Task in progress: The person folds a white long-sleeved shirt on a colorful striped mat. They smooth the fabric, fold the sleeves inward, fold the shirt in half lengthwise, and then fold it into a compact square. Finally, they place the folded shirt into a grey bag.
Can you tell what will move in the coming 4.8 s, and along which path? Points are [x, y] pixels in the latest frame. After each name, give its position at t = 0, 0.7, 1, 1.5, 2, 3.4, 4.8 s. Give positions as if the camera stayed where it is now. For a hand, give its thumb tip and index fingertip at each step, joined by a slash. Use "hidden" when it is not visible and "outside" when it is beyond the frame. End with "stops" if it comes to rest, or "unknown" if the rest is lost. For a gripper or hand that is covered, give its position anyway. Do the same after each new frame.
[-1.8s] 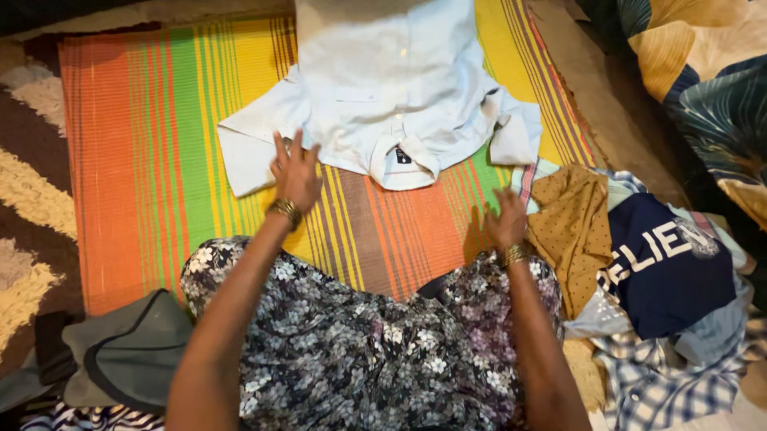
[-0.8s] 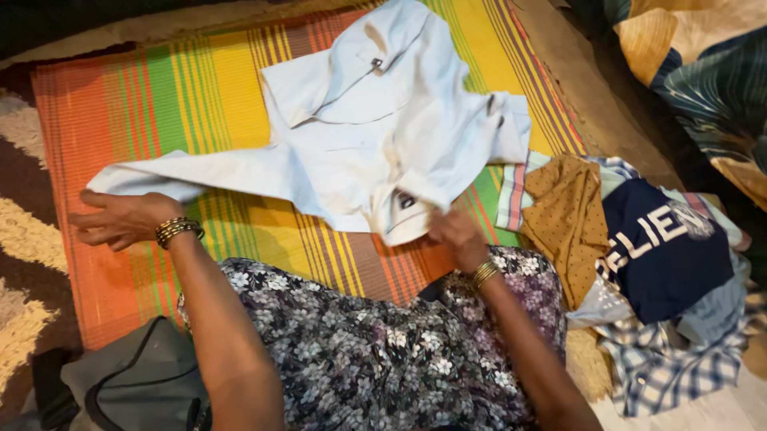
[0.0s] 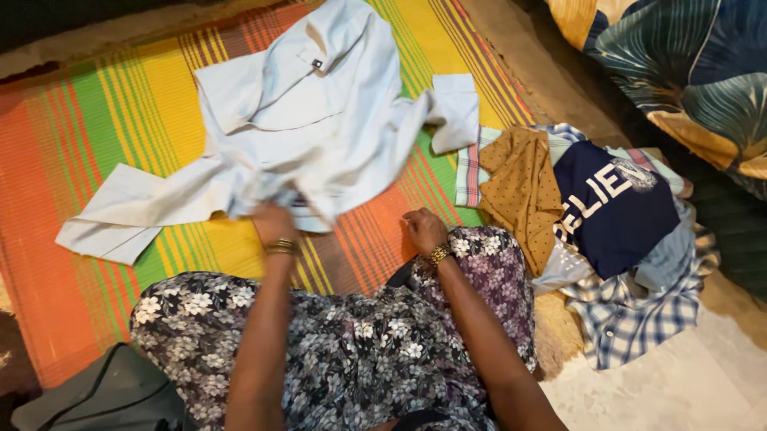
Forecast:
white long-sleeved shirt: [309, 126] [306, 141] [308, 143] [308, 143] [308, 179] [298, 181] [315, 188]
left hand: [279, 212]/[273, 210] [329, 235]/[333, 234] [330, 249]/[334, 244] [343, 255]/[352, 249] [345, 294]/[345, 296] [358, 248]/[367, 216] [344, 292]/[369, 257]
right hand: [407, 220]/[407, 217] [432, 182]/[454, 161] [453, 165]/[457, 155] [491, 184]/[502, 183] [428, 179]/[464, 158] [397, 227]/[405, 202] [628, 272]/[637, 269]

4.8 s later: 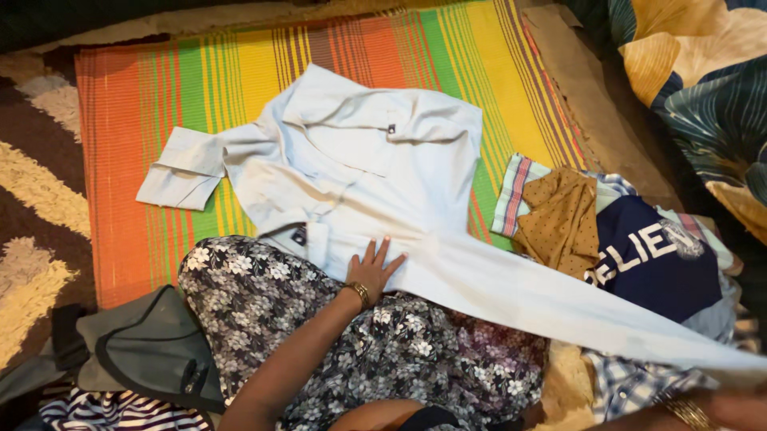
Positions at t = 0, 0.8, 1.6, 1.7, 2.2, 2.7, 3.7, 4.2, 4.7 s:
white long-sleeved shirt: [366, 180] [407, 202] [426, 235] [425, 253] [408, 386] [458, 139] [402, 125] [425, 143] [422, 155]
left hand: [373, 283]/[403, 254] [358, 265]/[366, 245] [300, 283]/[314, 266] [284, 305]/[296, 292] [224, 399]/[224, 389] [280, 21]/outside [286, 197]/[281, 198] [175, 230]/[159, 246] [302, 251]/[299, 213]
right hand: [668, 314]/[678, 314] [507, 193]/[526, 188] [611, 216]/[603, 203] [640, 240]/[633, 225] [689, 231]/[682, 219] [662, 67]/[680, 60] [504, 198]/[503, 191] [584, 231]/[577, 224] [471, 263]/[481, 246]

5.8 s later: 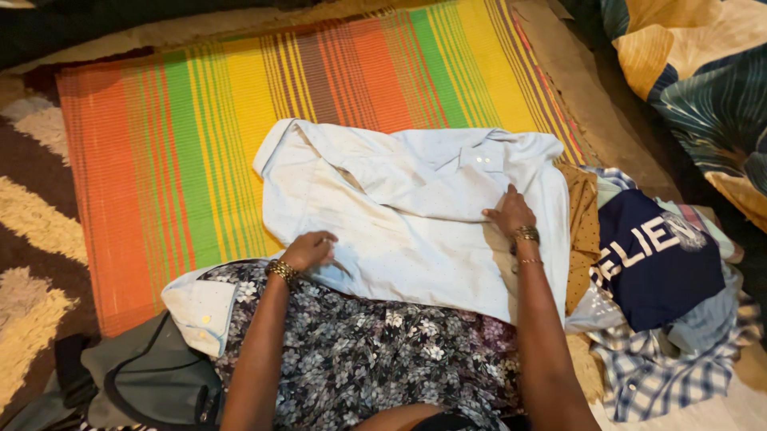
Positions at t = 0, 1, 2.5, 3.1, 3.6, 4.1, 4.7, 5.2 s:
white long-sleeved shirt: [413, 215] [406, 232] [440, 269] [399, 115] [371, 110] [373, 108] [382, 143] [371, 152]
left hand: [327, 245]/[333, 242] [340, 262]/[352, 242] [251, 213]/[267, 213] [221, 25]/[214, 15] [258, 257]/[242, 239] [254, 247]/[247, 247] [273, 252]/[262, 255] [390, 289]/[384, 272]
right hand: [486, 212]/[509, 189] [497, 210]/[480, 217] [651, 144]/[672, 129] outside [475, 216]/[484, 191] [504, 159]/[502, 156] [502, 223]/[504, 211] [408, 262]/[397, 256]

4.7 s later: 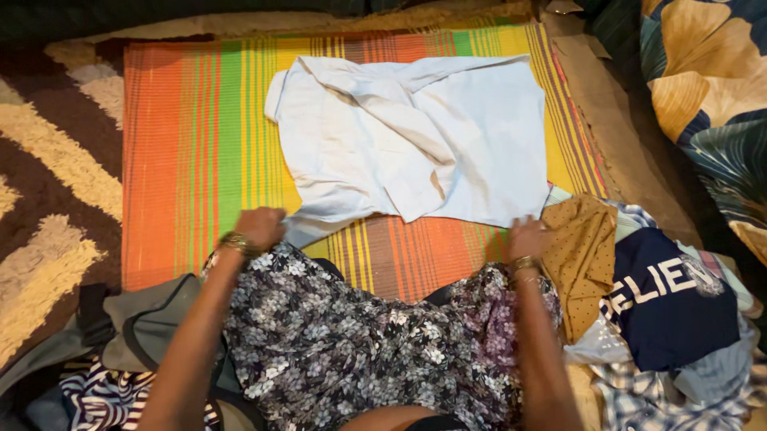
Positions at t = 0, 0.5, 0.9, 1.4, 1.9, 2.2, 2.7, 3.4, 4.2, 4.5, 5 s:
left hand: [291, 225]/[280, 226] [398, 275]/[394, 257] [360, 255]/[350, 247] [417, 302]/[431, 288] [416, 298]/[419, 282] [376, 254]/[381, 255] [314, 242]/[313, 239] [315, 240]/[315, 233] [300, 195]/[277, 183] [306, 208]/[291, 211] [309, 230]/[305, 231]
right hand: [517, 234]/[521, 222] [418, 255]/[408, 249] [415, 268]/[411, 258] [457, 261]/[433, 251] [455, 247]/[450, 238] [540, 262]/[533, 280] [476, 412]/[476, 411] [429, 195]/[433, 194] [500, 229]/[498, 216] [504, 227]/[505, 222] [514, 225]/[513, 219]

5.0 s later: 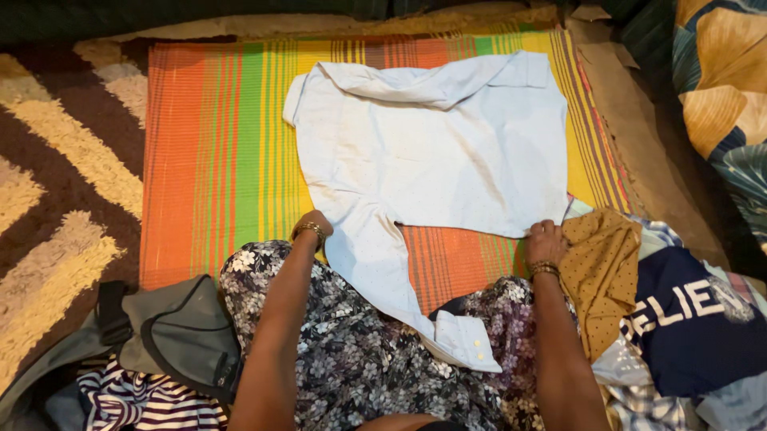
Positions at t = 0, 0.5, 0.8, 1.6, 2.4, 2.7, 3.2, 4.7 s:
white long-sleeved shirt: [429, 150] [425, 151] [437, 163] [436, 163] [438, 160] [433, 155] [431, 157] [427, 175]
left hand: [327, 225]/[322, 227] [329, 230]/[324, 233] [347, 249]/[349, 255] [318, 191]/[319, 192] [334, 212]/[326, 210] [319, 196]/[306, 196] [323, 237]/[313, 214] [312, 212]/[308, 214]
right hand: [533, 231]/[532, 225] [544, 235]/[547, 230] [539, 255]/[561, 243] [556, 203]/[571, 185] [453, 319]/[441, 285] [512, 242]/[519, 222] [567, 203]/[571, 200] [463, 297]/[455, 295]

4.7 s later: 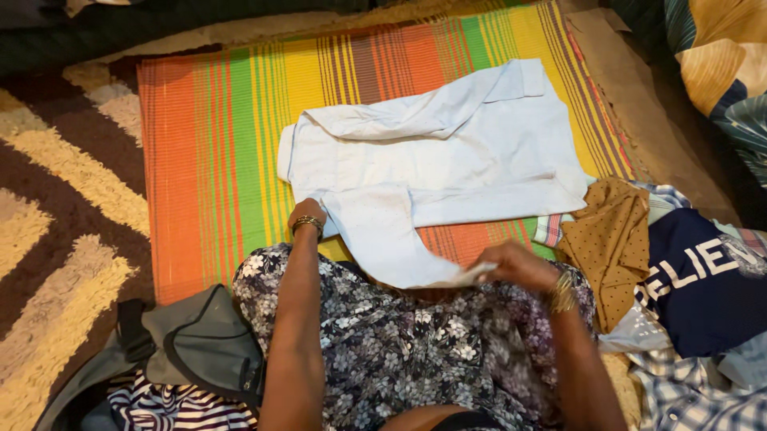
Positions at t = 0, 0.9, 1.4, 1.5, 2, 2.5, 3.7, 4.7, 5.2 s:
left hand: [319, 209]/[315, 211] [340, 232]/[328, 213] [313, 209]/[312, 208] [314, 206]/[312, 204] [314, 215]/[309, 212] [320, 218]/[318, 221] [321, 214]/[318, 218] [321, 207]/[315, 204] [434, 201]/[432, 176]
right hand: [478, 275]/[470, 274] [569, 63]/[568, 55] [608, 72]/[607, 59] [607, 81]/[612, 73] [575, 75]/[570, 66] [559, 193]/[551, 175] [563, 193]/[565, 185] [549, 192]/[562, 182] [436, 199]/[447, 172]

